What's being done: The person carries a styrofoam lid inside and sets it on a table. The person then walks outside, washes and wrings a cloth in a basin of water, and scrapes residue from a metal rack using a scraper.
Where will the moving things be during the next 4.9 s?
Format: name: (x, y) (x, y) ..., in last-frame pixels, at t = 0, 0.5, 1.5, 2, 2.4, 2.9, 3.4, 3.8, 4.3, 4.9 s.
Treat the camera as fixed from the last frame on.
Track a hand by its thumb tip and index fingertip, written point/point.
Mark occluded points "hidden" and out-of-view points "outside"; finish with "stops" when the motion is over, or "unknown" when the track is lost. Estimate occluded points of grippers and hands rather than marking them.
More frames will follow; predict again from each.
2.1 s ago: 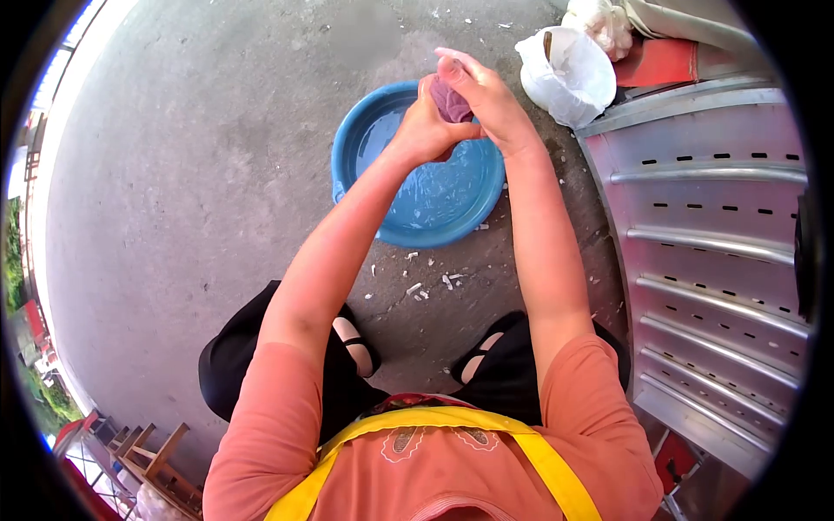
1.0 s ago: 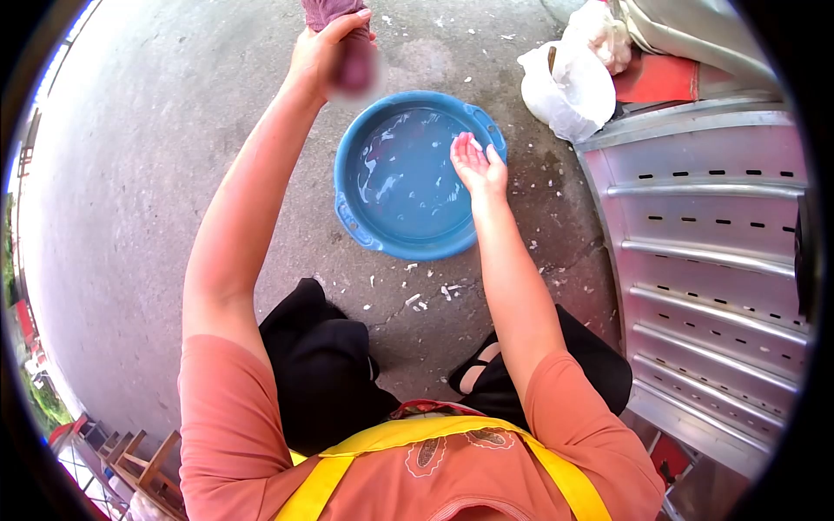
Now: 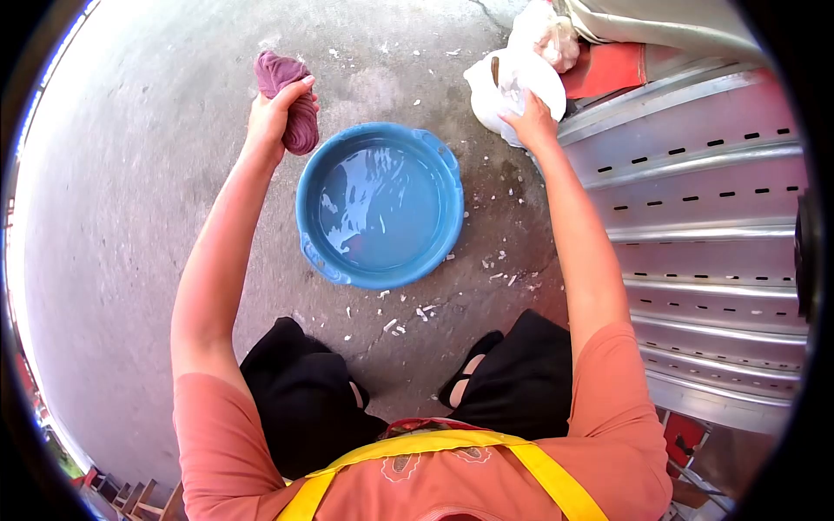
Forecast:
mauve cloth: (289, 100) (294, 113) (316, 123) (298, 165) (295, 140) (335, 76) (439, 127) (430, 185) (421, 243) (591, 243)
wooden-handled metal scraper: (495, 73) (468, 87) (524, 137) (432, 194) (433, 168) (581, 165) (683, 235) (641, 224) (636, 230) (645, 275)
small bin lined with a white plastic bag: (516, 95) (492, 104) stops
left hand: (308, 82)/(307, 86) (312, 94)/(311, 98) (335, 111)/(330, 116) (321, 151)/(320, 159) (313, 122)/(312, 131) (362, 57)/(353, 63) (469, 124)/(455, 120) (456, 194)/(438, 178) (441, 247)/(423, 234) (597, 259)/(588, 241)
right hand: (505, 112)/(527, 90) (496, 138)/(499, 132) (547, 160)/(542, 154) (457, 229)/(447, 224) (445, 208)/(437, 201) (582, 220)/(577, 196) (666, 236)/(661, 234) (617, 219)/(611, 219) (613, 228)/(607, 228) (623, 271)/(615, 271)

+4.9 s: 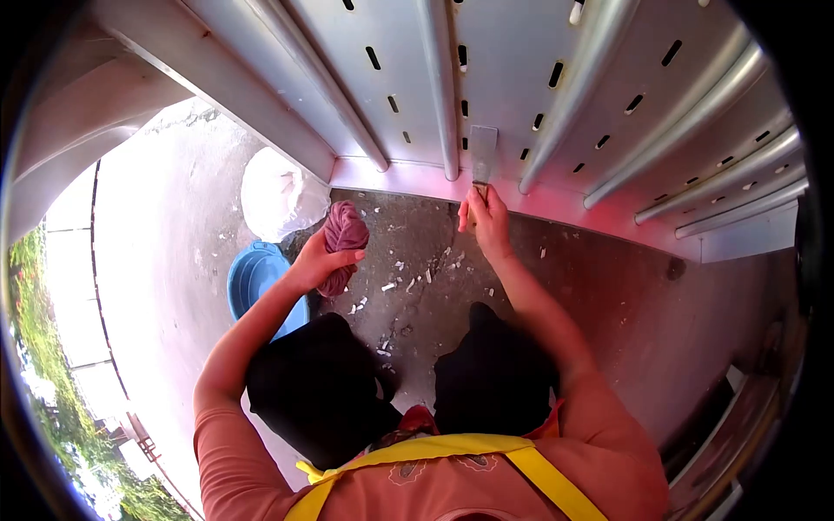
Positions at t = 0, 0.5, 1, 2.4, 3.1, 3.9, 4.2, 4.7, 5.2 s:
mauve cloth: (343, 246) (335, 240) (316, 261) (338, 256) (334, 257) (337, 258) (325, 261) stops
wooden-handled metal scraper: (481, 176) (477, 172) (479, 174) (479, 141) (474, 130) outside (537, 106) (549, 108) (550, 113)
left hand: (361, 252)/(354, 238) (350, 250)/(363, 227) (332, 277)/(344, 252) (354, 289)/(366, 242) (350, 290)/(362, 247) (349, 294)/(366, 242) (343, 293)/(356, 246) (351, 287)/(362, 246) (349, 290)/(360, 249)
right hand: (473, 189)/(468, 198) (473, 183)/(473, 193) (471, 184)/(468, 195) (476, 151)/(465, 162) (473, 142)/(460, 158) outside (545, 113)/(515, 137) (567, 113)/(533, 141) (561, 120)/(537, 141)

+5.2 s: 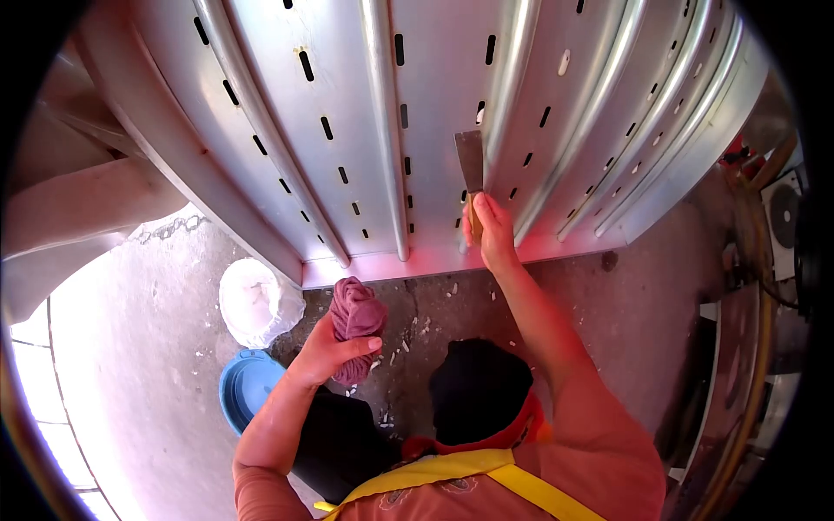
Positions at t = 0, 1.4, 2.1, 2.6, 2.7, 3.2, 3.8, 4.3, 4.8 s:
wooden-handled metal scraper: (473, 189) (489, 183) (467, 201) (458, 245) (458, 241) (465, 221) (493, 178) (486, 184) (486, 195)
right hand: (481, 192)/(468, 211) (506, 187)/(488, 217) (475, 208)/(463, 221) (466, 249)/(456, 261) (466, 246)/(456, 258) (472, 227)/(460, 240) (507, 181)/(486, 203) (501, 186)/(481, 210) (504, 198)/(481, 222)

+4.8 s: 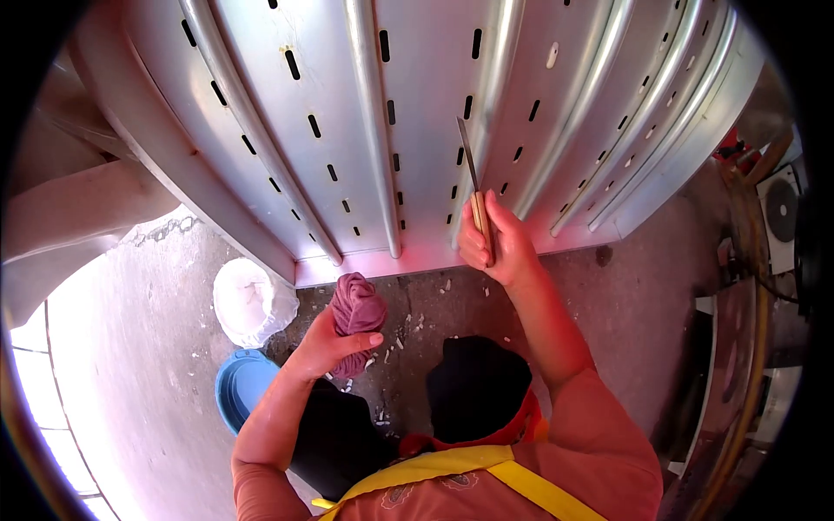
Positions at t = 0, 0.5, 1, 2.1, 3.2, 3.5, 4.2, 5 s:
mauve cloth: (356, 323) (356, 325) (361, 325) (363, 320) (364, 319) (364, 317) (371, 317) (374, 315)
wooden-handled metal scraper: (476, 189) (546, 140) (550, 133) (552, 136) (517, 211) (517, 207) (519, 197) (514, 209)
left hand: (378, 337)/(371, 307) (378, 341)/(372, 311) (384, 342)/(378, 315) (383, 335)/(376, 312) (385, 334)/(378, 307) (387, 335)/(380, 308) (392, 331)/(385, 306) (394, 329)/(388, 308)
right hand: (494, 191)/(471, 216) (553, 145)/(535, 149) (558, 136)/(539, 140) (560, 143)/(538, 147) (519, 224)/(507, 227) (517, 219)/(506, 225) (523, 201)/(508, 207) (521, 217)/(504, 225)

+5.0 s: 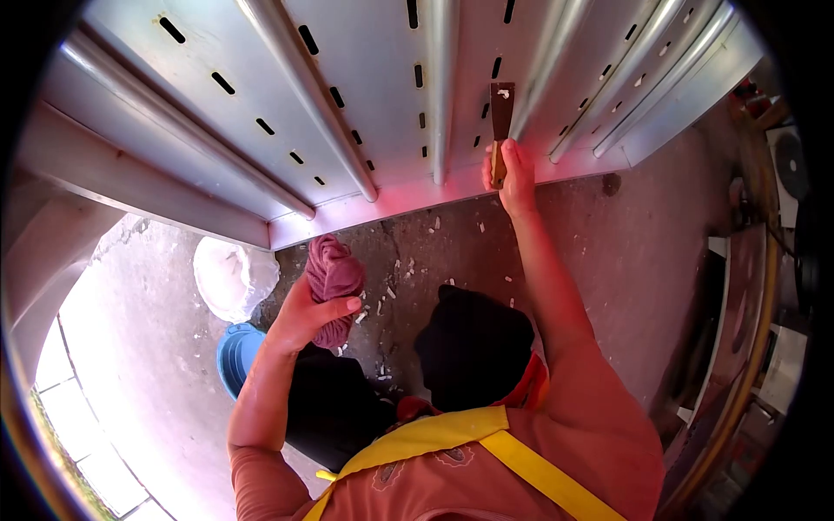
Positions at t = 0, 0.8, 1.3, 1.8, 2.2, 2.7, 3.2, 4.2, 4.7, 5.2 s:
mauve cloth: (334, 288) (320, 294) (313, 306) (288, 320) (286, 319) (270, 328) (271, 331) (265, 342) (262, 347) (256, 350)
wooden-handled metal scraper: (500, 135) (499, 122) (531, 3) outside outside outside outside hidden hidden hidden
left hand: (357, 303)/(351, 275) (344, 317)/(340, 279) (337, 333)/(335, 281) (312, 347)/(304, 287) (310, 351)/(305, 291) (295, 357)/(287, 295) (294, 361)/(288, 301) (291, 376)/(281, 314) (289, 383)/(279, 320) (281, 384)/(274, 326)
right hand: (510, 145)/(491, 156) (512, 125)/(491, 141) (548, 3)/(516, 32) outside outside outside outside unknown

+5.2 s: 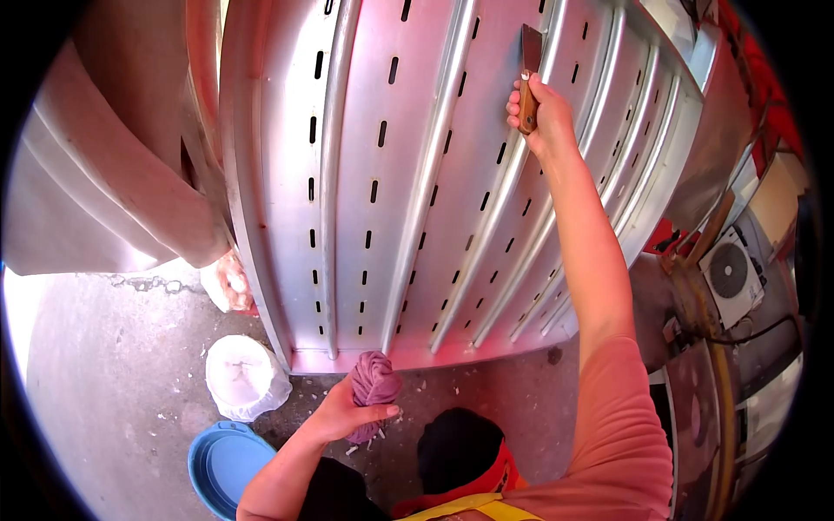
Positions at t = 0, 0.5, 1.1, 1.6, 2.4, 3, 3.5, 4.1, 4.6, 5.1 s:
mauve cloth: (373, 393) (370, 388) (374, 389) (372, 384) (382, 382) (386, 380) (381, 384) (382, 388) (388, 389) (383, 394)
wooden-handled metal scraper: (529, 77) (487, 72) (533, 76) (503, 141) (566, 148) (564, 161) (521, 263) (469, 366) (509, 340) (504, 334)
left hand: (395, 412)/(389, 381) (393, 407)/(386, 374) (395, 407)/(388, 379) (393, 401)/(386, 371) (402, 396)/(395, 375) (404, 390)/(397, 376) (403, 400)/(393, 378) (401, 400)/(389, 385) (406, 393)/(395, 381) (398, 394)/(387, 390)
right hand: (535, 75)/(519, 84) (491, 67)/(476, 81) (536, 78)/(519, 88) (497, 157)/(496, 152) (569, 155)/(554, 156) (566, 162)/(551, 165) (521, 268)/(506, 272) (472, 379)/(475, 378) (514, 342)/(504, 353) (508, 335)/(499, 345)

